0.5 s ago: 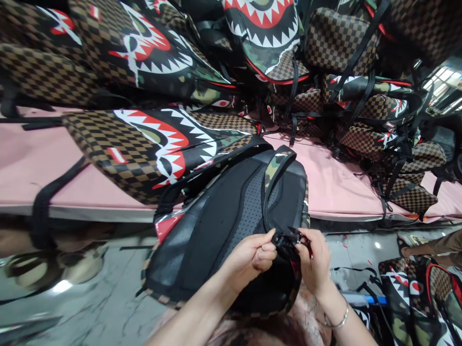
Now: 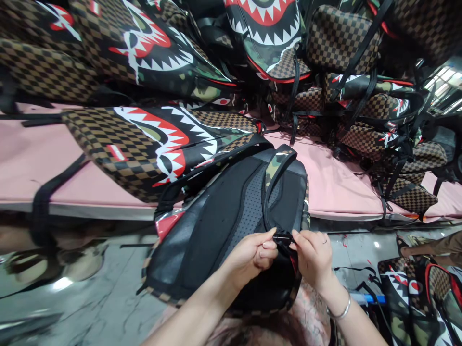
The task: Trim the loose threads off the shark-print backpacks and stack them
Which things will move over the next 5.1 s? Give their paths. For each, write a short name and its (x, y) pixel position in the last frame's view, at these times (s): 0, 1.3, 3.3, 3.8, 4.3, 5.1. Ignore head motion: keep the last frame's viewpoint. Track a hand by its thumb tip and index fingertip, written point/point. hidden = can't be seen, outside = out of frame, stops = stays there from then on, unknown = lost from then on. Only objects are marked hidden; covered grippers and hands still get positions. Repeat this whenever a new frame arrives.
checkered shark-print backpack with black padded back: (232, 235) (233, 231) (243, 235) (241, 244) (229, 257) (240, 245)
black thread snips with red ribbon: (289, 237) (300, 243) hidden (272, 281) (250, 276) (202, 282)
left hand: (275, 230)/(268, 242) (282, 244)/(288, 237) (297, 290)/(311, 290) (114, 311)/(143, 286) (124, 300)/(135, 294) (189, 284)/(192, 304)
right hand: (295, 241)/(291, 234) (309, 248)/(304, 241) unknown

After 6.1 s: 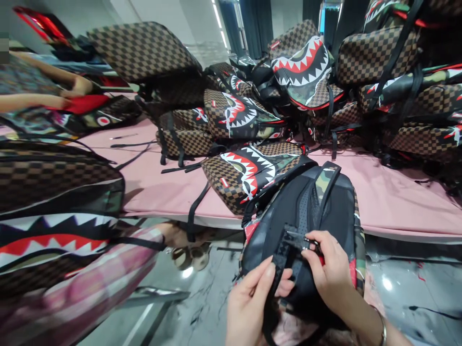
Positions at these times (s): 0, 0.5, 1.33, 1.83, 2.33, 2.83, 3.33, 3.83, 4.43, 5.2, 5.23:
checkered shark-print backpack with black padded back: (307, 245) (306, 242) (302, 245) (297, 237) (318, 247) (309, 233) (300, 223) (295, 220) (292, 224) (294, 228) (294, 228)
black thread snips with red ribbon: (309, 245) (304, 258) (377, 268) (378, 262) (304, 201) (305, 191) (296, 197) (291, 201) (284, 206) (295, 196) (297, 195)
left hand: (277, 267)/(276, 257) (285, 269)/(284, 260) (244, 212)/(244, 212) (248, 229)/(257, 214) (276, 262)/(276, 246) (285, 224)/(286, 207) (275, 226)/(283, 216) stops
right hand: (308, 249)/(305, 239) (312, 258)/(306, 258) (379, 267)/(374, 260) (379, 254)/(373, 250) (299, 204)/(301, 203) (305, 195)/(304, 190) (298, 201)/(295, 197) (296, 200)/(291, 200) (288, 207)/(284, 206) (293, 197)/(292, 199) (296, 195)/(293, 196)

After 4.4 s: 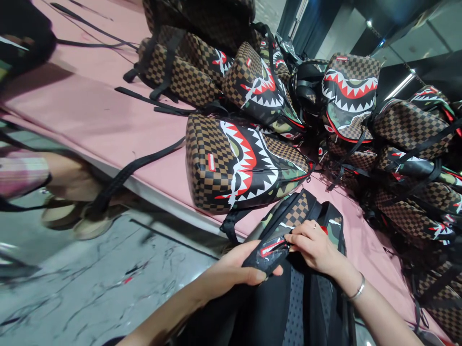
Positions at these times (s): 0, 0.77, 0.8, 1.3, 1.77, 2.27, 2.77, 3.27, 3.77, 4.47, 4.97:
checkered shark-print backpack with black padded back: (292, 281) (292, 288) (293, 288) (293, 299) (294, 304) (299, 305) (304, 304) (312, 306) (306, 302) (298, 283) (295, 276)
black thread snips with red ribbon: (285, 242) (309, 241) (313, 241) (297, 251) (330, 247) (304, 256) (320, 279) (317, 267) (318, 264) (325, 236) (317, 229)
left hand: (266, 278)/(280, 256) (266, 280)/(281, 255) (266, 280)/(281, 255) (271, 281)/(283, 253) (274, 279)/(283, 251) (281, 285)/(288, 252) (286, 271)/(286, 231) (292, 273)/(291, 236) (288, 274)/(288, 242) (281, 275)/(286, 240) (277, 274)/(285, 243)
right hand: (290, 248)/(284, 242) (309, 243)/(302, 241) (314, 241)/(306, 239) (297, 249)/(288, 251) (323, 240)/(318, 239) (301, 254)/(301, 263) (321, 269)/(311, 272) (311, 268)/(309, 272) (311, 265)/(310, 266) (320, 247)/(322, 238) (313, 243)/(313, 232)

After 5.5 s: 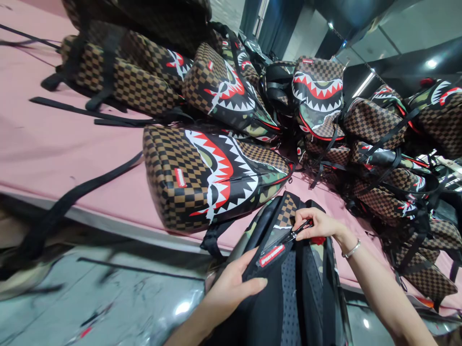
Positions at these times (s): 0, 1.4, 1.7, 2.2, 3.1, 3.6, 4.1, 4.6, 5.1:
checkered shark-print backpack with black padded back: (284, 279) (282, 283) (283, 283) (282, 284) (280, 291) (277, 292) (280, 294) (285, 294) (284, 297)
black thread snips with red ribbon: (301, 228) (304, 228) (302, 228) (303, 227) (286, 242) (296, 251) (297, 272) (293, 267) (301, 255)
left hand: (268, 280)/(276, 249) (269, 281)/(276, 247) (268, 280)/(275, 248) (267, 280)/(276, 249) (268, 282)/(276, 247) (266, 278)/(275, 245) (286, 272)/(291, 245) (288, 273)/(293, 247) (283, 258)/(282, 252)
right hand: (297, 243)/(298, 233) (298, 242)/(301, 230) (296, 244)/(301, 231) (297, 240)/(302, 230) (281, 258)/(283, 246) (288, 260)/(294, 252) (300, 288)/(300, 282) (299, 282)/(295, 276) (294, 256)/(294, 255)

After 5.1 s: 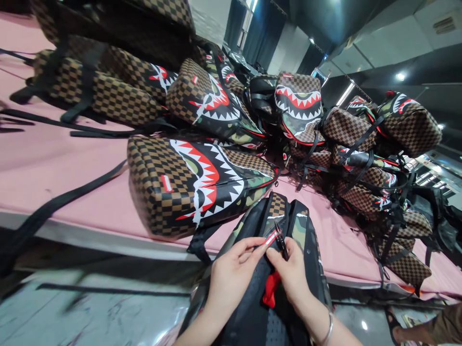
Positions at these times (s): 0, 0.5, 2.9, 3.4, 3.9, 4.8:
checkered shark-print backpack with black padded back: (266, 281) (273, 294) (273, 279) (276, 276) (275, 275) (271, 253)
black thread snips with red ribbon: (282, 245) (285, 242) hidden (325, 295) (317, 291) (315, 250)
left hand: (265, 248)/(264, 244) (216, 261)/(216, 263) (309, 271)/(306, 275) (313, 276)/(310, 276) (309, 276)/(307, 284) (311, 227)/(309, 228)

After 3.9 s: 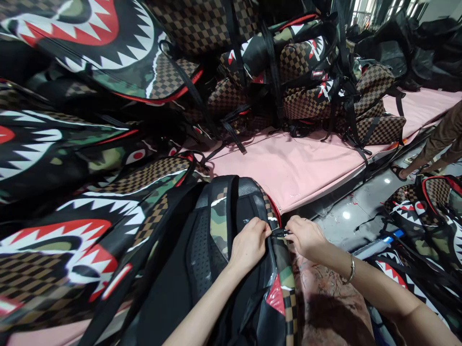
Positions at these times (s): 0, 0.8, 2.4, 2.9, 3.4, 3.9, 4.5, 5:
checkered shark-print backpack with black padded back: (217, 267) (223, 240) (223, 238) (189, 207) hidden (78, 211) (59, 210) (96, 167)
black thread snips with red ribbon: (283, 233) (274, 197) (301, 207) (292, 214) (275, 227) (202, 179) (228, 218) (274, 88)
left hand: (266, 230)/(269, 237) (256, 181)/(257, 182) unknown
right hand: (287, 235)/(287, 234) (275, 198)/(274, 199) (290, 205)/(284, 202) unknown

